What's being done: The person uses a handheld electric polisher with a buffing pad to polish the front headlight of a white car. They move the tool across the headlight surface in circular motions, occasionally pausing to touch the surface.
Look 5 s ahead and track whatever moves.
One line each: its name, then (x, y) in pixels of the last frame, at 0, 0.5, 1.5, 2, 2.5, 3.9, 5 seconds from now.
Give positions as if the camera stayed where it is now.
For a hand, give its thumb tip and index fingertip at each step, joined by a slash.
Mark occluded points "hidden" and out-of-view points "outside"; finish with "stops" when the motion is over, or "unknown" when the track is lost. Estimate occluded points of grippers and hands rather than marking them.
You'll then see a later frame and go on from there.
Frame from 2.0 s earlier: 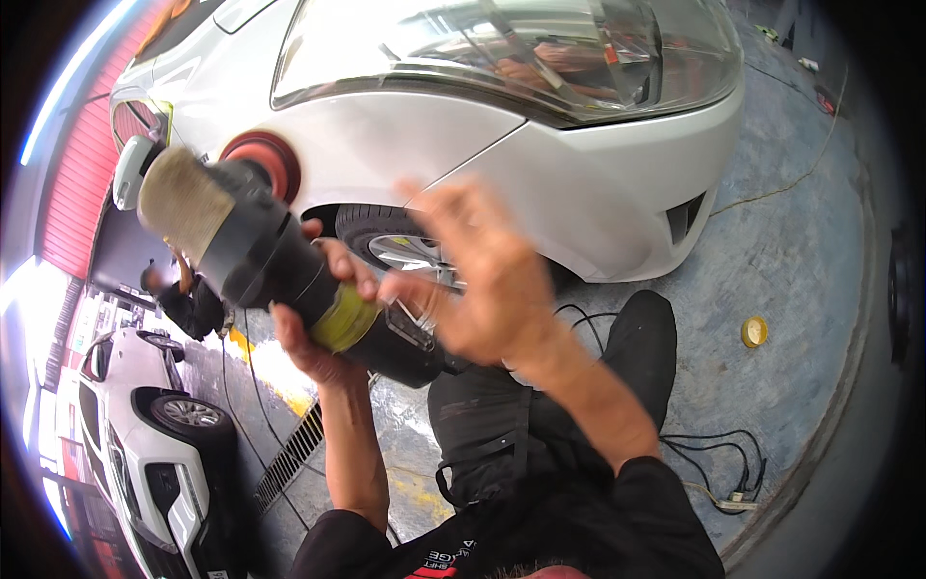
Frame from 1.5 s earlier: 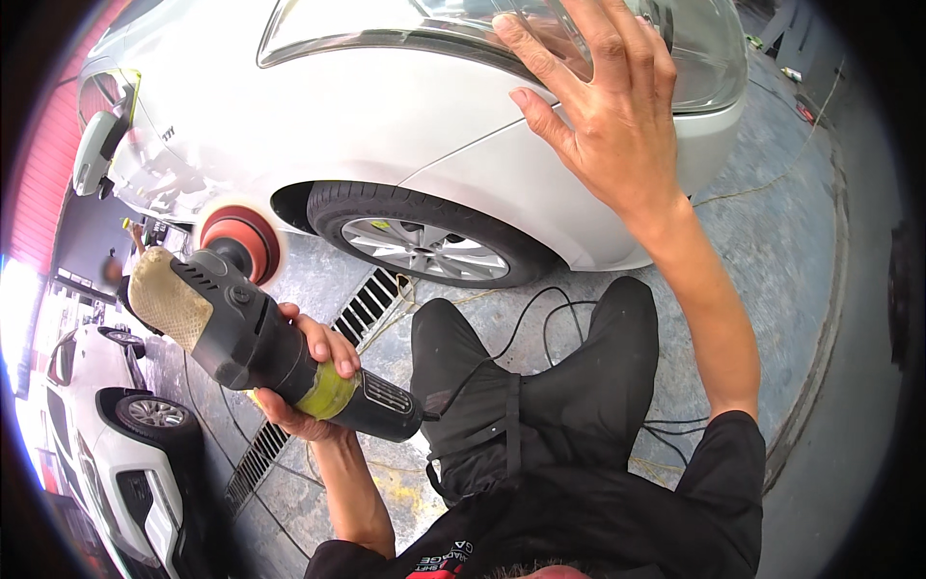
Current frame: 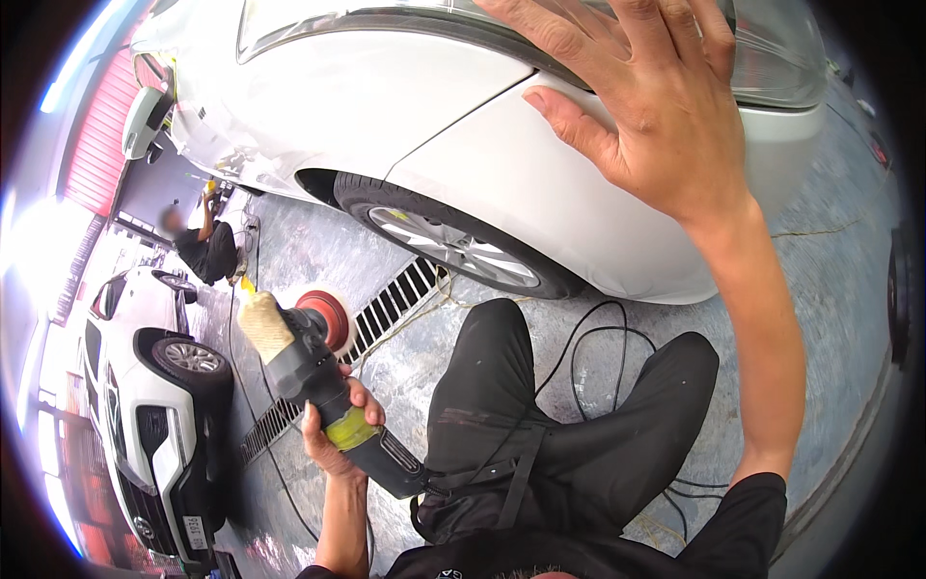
gray electric polisher with red buffing pad: (321, 384) (394, 376) (441, 341) (433, 344) (354, 360) (464, 374) (472, 368)
left hand: (302, 402)/(345, 366) (428, 390)/(411, 382) (463, 365)/(448, 358) (451, 361)/(445, 356) (377, 383)/(388, 351) (490, 386)/(480, 379) (494, 383)/(483, 375)

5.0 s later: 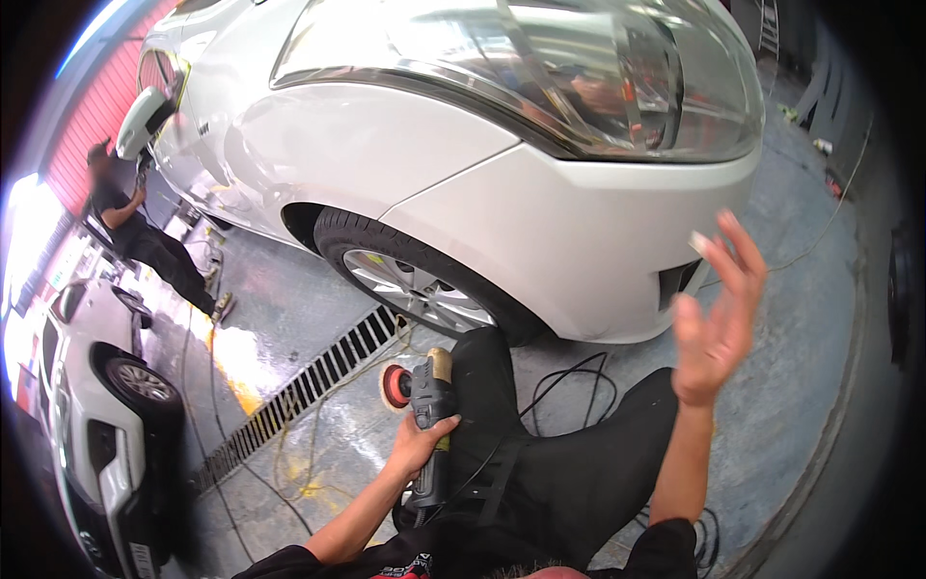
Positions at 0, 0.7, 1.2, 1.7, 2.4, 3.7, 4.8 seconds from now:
gray electric polisher with red buffing pad: (433, 405) (429, 410) (433, 409) (404, 413) (409, 427) (669, 221) (628, 165)
left hand: (455, 418)/(443, 413) (453, 420)/(441, 413) (454, 420)/(442, 412) (416, 423)/(419, 421) (321, 473)/(454, 444) (693, 333)/(662, 217) (662, 259)/(627, 179)
right hand: (681, 299)/(700, 244) (543, 117)/(523, 52) (534, 88)/(524, 19) (583, 161)/(606, 102) (499, 357)/(450, 355) (562, 354)/(591, 290) (524, 317)/(546, 252)

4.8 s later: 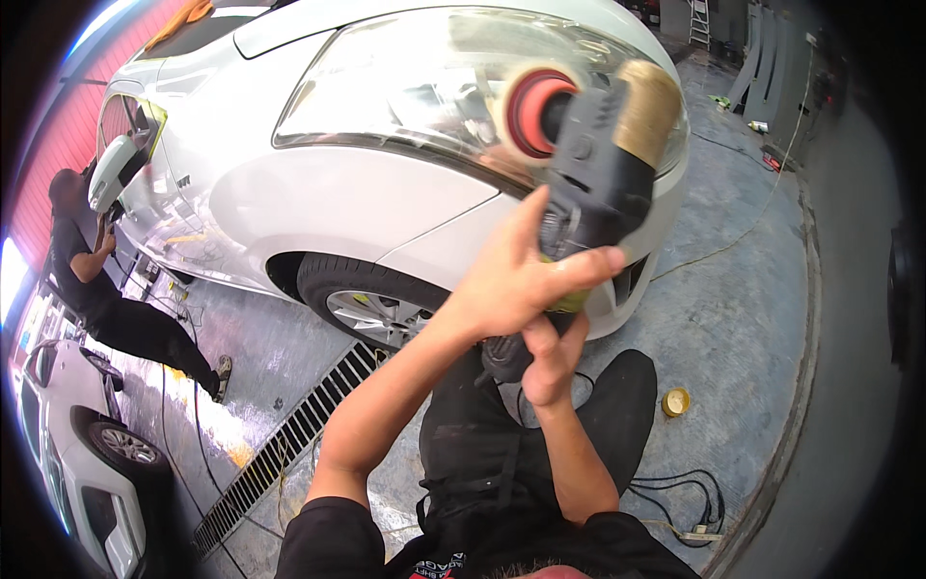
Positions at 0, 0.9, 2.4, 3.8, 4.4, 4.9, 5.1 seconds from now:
gray electric polisher with red buffing pad: (586, 203) (621, 200) (570, 159) (530, 247) (397, 215) (351, 198) (404, 214)
left hand: (615, 265)/(586, 211) (641, 264)/(603, 221) (588, 241)/(537, 179) (535, 313)/(525, 236) (409, 273)/(409, 232) (367, 246)/(404, 198) (416, 271)/(442, 221)
right hand: (524, 320)/(530, 271) (629, 286)/(593, 249) (588, 267)/(568, 227) (468, 318)/(457, 282) (357, 299)/(381, 244) (333, 304)/(378, 243) (361, 310)/(400, 244)

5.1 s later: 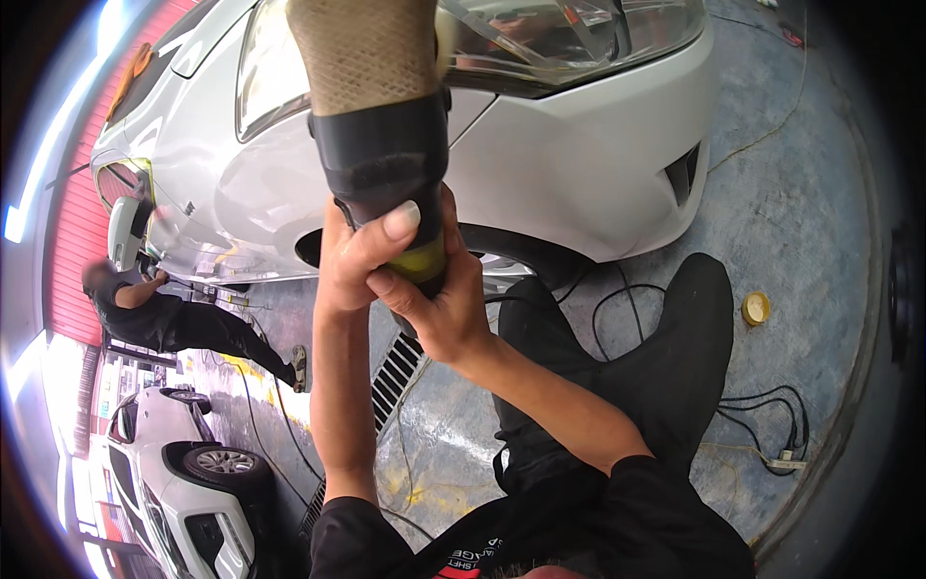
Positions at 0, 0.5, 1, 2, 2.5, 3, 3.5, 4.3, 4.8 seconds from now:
gray electric polisher with red buffing pad: (383, 159) (509, 153) (321, 201) (480, 213) (439, 209) (484, 205) (426, 202) (308, 143) (544, 80)
left hand: (404, 223)/(437, 153) (543, 228)/(511, 157) (336, 262)/(318, 193) (448, 264)/(455, 162) (443, 272)/(429, 164) (460, 251)/(463, 149) (439, 263)/(429, 164) (348, 178)/(353, 136) (605, 128)/(570, 110)
right hand: (365, 284)/(401, 193) (459, 284)/(460, 216) (285, 306)/(279, 278) (341, 301)/(327, 242) (315, 308)/(301, 245) (313, 291)/(299, 227) (289, 310)/(273, 242) (345, 286)/(352, 229) (550, 242)/(509, 208)

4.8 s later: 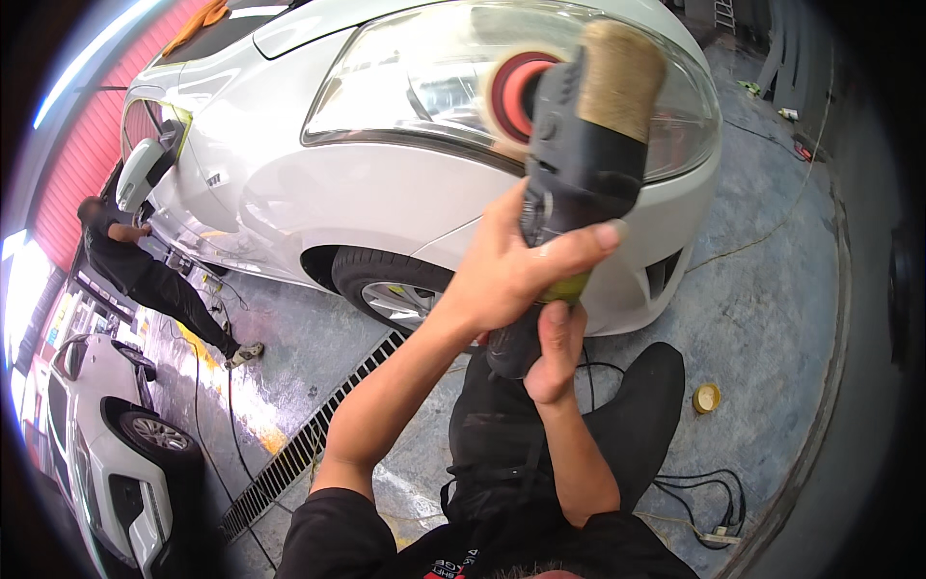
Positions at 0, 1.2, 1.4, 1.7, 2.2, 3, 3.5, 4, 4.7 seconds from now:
gray electric polisher with red buffing pad: (576, 188) (640, 150) (575, 141) (432, 151) (642, 200) (531, 191) (574, 212) (399, 195) (527, 234)
left hand: (611, 239)/(587, 213) (689, 188)/(647, 167) (606, 183)/(591, 172) (428, 171)/(487, 175) (659, 246)/(638, 207) (565, 247)/(557, 204) (593, 266)/(568, 223) (363, 243)/(448, 178) (519, 278)/(516, 243)
right hand: (549, 308)/(519, 275) (671, 277)/(594, 263) (595, 281)/(549, 263) (471, 281)/(475, 248) (641, 338)/(590, 286) (569, 311)/(544, 258) (570, 328)/(546, 265) (460, 329)/(481, 275) (520, 338)/(498, 280)

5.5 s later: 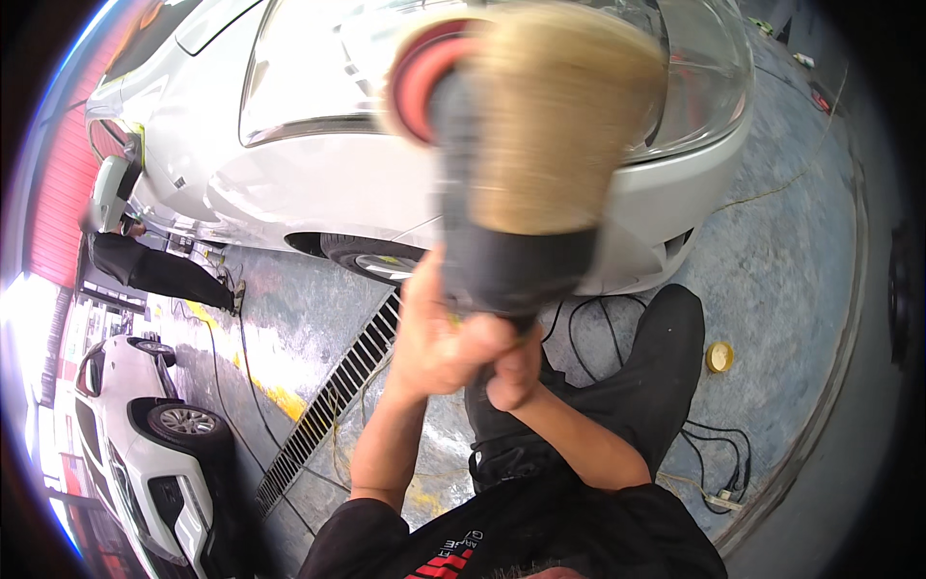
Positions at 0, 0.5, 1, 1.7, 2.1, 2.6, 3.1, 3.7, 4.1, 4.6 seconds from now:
gray electric polisher with red buffing pad: (509, 232) (544, 221) (449, 220) (397, 210) (641, 219) (463, 282) (507, 260) (588, 216) (487, 199) (407, 176)
left hand: (502, 327)/(496, 231) (543, 327)/(522, 224) (419, 314)/(446, 238) (372, 300)/(443, 214) (654, 345)/(611, 213) (604, 395)/(583, 261) (627, 397)/(575, 280) (685, 341)/(636, 252) (608, 335)/(569, 253) (494, 321)/(499, 240)
right hand: (498, 354)/(469, 280) (515, 356)/(475, 292) (452, 347)/(441, 247) (448, 343)/(433, 252) (565, 369)/(547, 283) (469, 374)/(490, 316) (435, 402)/(505, 319) (440, 376)/(529, 284) (392, 349)/(480, 268) (344, 317)/(448, 239)

